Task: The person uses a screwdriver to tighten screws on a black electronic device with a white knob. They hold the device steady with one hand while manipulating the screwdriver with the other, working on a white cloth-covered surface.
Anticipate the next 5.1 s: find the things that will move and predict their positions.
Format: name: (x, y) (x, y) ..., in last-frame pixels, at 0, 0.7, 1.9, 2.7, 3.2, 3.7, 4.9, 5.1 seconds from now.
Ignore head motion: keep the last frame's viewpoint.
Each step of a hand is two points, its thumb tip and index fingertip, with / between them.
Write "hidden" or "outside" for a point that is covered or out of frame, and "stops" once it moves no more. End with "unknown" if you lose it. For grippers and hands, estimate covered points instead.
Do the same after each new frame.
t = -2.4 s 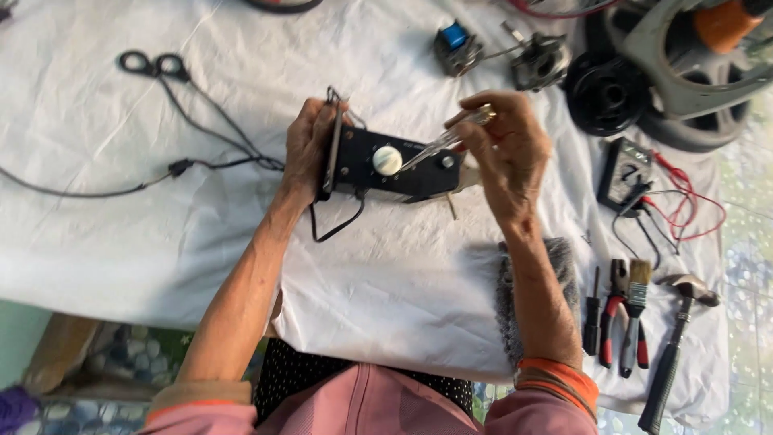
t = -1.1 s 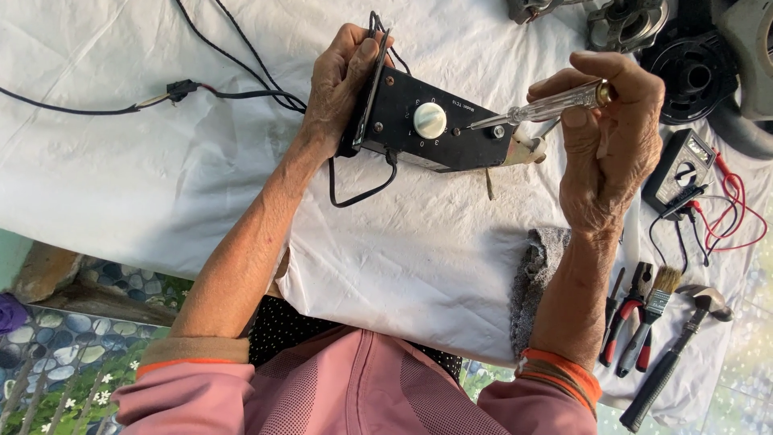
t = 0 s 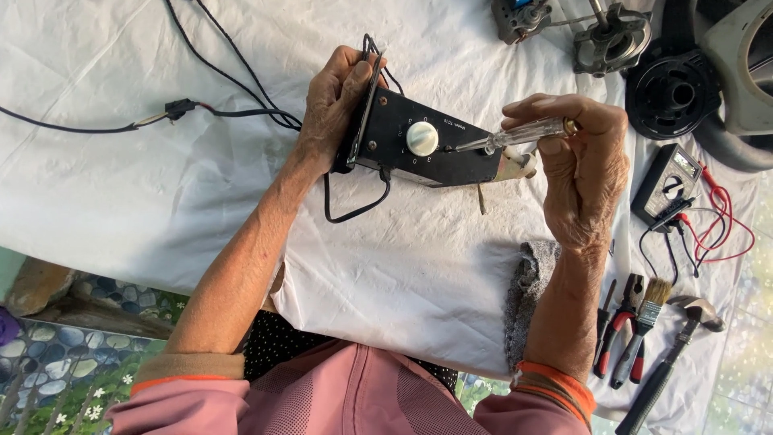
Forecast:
right hand: (554, 137)/(547, 110) (553, 141)/(546, 112) (522, 123)/(557, 113) (527, 120)/(573, 100) (526, 115)/(577, 103) (526, 123)/(570, 107) (541, 122)/(565, 104) (551, 120)/(579, 101)

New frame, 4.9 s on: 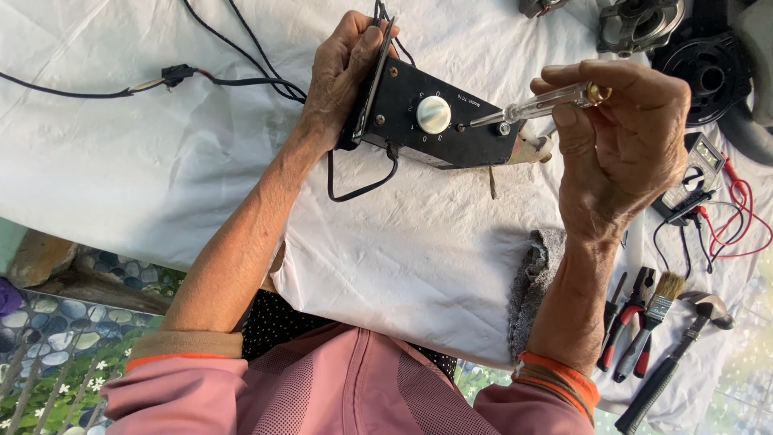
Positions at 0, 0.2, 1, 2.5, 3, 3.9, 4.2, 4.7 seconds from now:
clear-handled screwdriver: (535, 108) (543, 106) (542, 106) (536, 109) (534, 111) (537, 107) (548, 100) (550, 104)
right hand: (566, 95)/(595, 75) (578, 93)/(611, 72) (571, 94)/(605, 74) (564, 99)/(601, 80) (549, 91)/(611, 76) (550, 83)/(611, 72) (574, 93)/(599, 65) (583, 93)/(610, 66)

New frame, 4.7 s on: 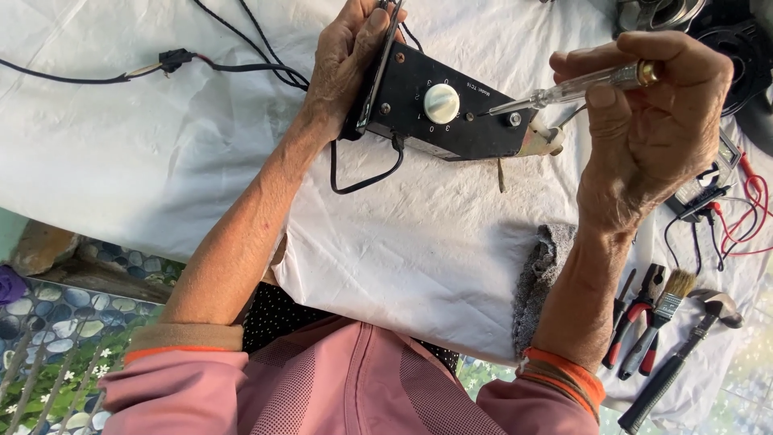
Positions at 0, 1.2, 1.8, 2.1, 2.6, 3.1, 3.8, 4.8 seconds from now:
clear-handled screwdriver: (568, 92) (559, 96) (556, 98) (557, 94) (574, 89) (557, 94) (561, 91) (545, 98)
left hand: (381, 11)/(400, 20) (380, 13)/(399, 20) (378, 15)/(401, 19) (378, 13)/(401, 19) (379, 13)/(400, 22) (378, 14)/(401, 19) (379, 11)/(397, 22) (380, 13)/(381, 37)
right hand: (604, 79)/(634, 50) (589, 92)/(608, 51) (559, 79)/(605, 74) (554, 81)/(599, 41) (591, 79)/(630, 47) (566, 84)/(606, 50) (572, 77)/(613, 49) (566, 71)/(600, 54)

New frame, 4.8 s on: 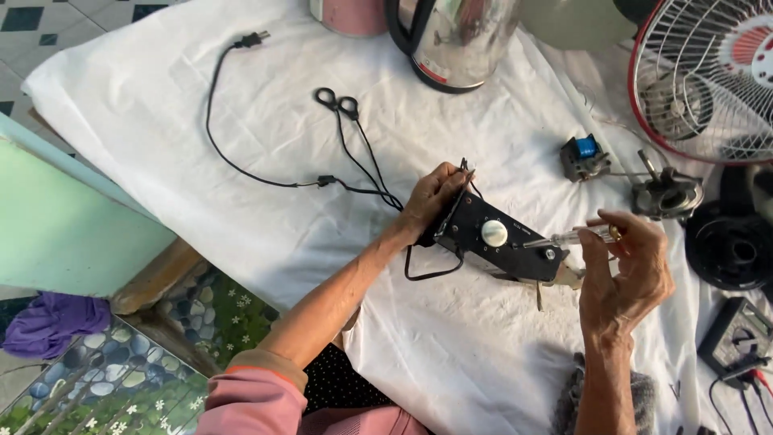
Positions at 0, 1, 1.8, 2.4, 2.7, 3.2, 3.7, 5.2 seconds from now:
clear-handled screwdriver: (572, 238) (577, 236) (574, 240) (571, 240) (577, 235) (579, 239) (577, 238) (524, 237)
right hand: (586, 223)/(608, 217) (567, 224)/(616, 228) (566, 228)/(604, 230) (572, 228)/(605, 223) (590, 225)/(618, 216) (592, 224)/(624, 222) (593, 234)/(607, 218) (545, 239)/(581, 234)

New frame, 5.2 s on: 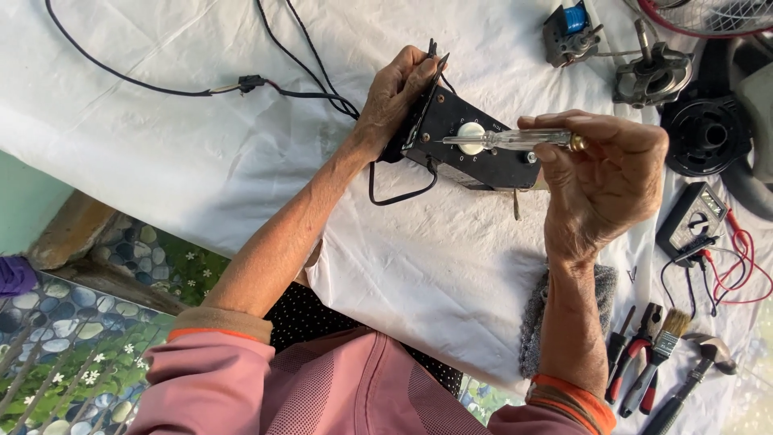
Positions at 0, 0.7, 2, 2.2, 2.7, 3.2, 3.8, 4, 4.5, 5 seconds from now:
clear-handled screwdriver: (512, 140) (503, 131) (479, 137) (481, 140) (492, 126) (489, 128) (484, 126) (488, 119) (497, 118) (494, 127)
right hand: (540, 141)/(585, 131) (526, 138)/(567, 121) (491, 145)/(498, 116) (485, 144)/(489, 117) (502, 126)/(530, 103) (501, 132)/(526, 104) (503, 128)/(502, 102) (493, 113)/(521, 95) (513, 112)/(532, 86) (524, 121)/(510, 111)

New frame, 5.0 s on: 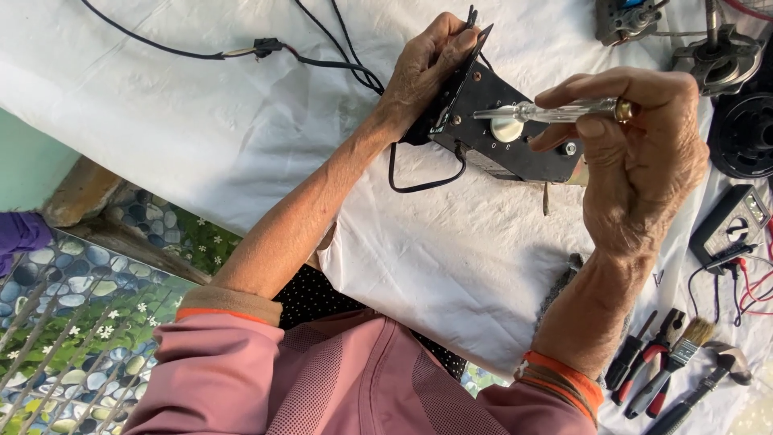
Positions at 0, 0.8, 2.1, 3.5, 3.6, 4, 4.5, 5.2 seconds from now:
clear-handled screwdriver: (551, 112) (550, 113) (540, 118) (542, 118) (542, 118) (540, 124) stops
right hand: (593, 110)/(570, 94) (590, 113)/(590, 92) (586, 124)/(563, 107) (601, 126)/(573, 98) (598, 127)/(564, 103) (593, 136)/(559, 113) (590, 135)/(562, 107) (591, 131)/(559, 105)

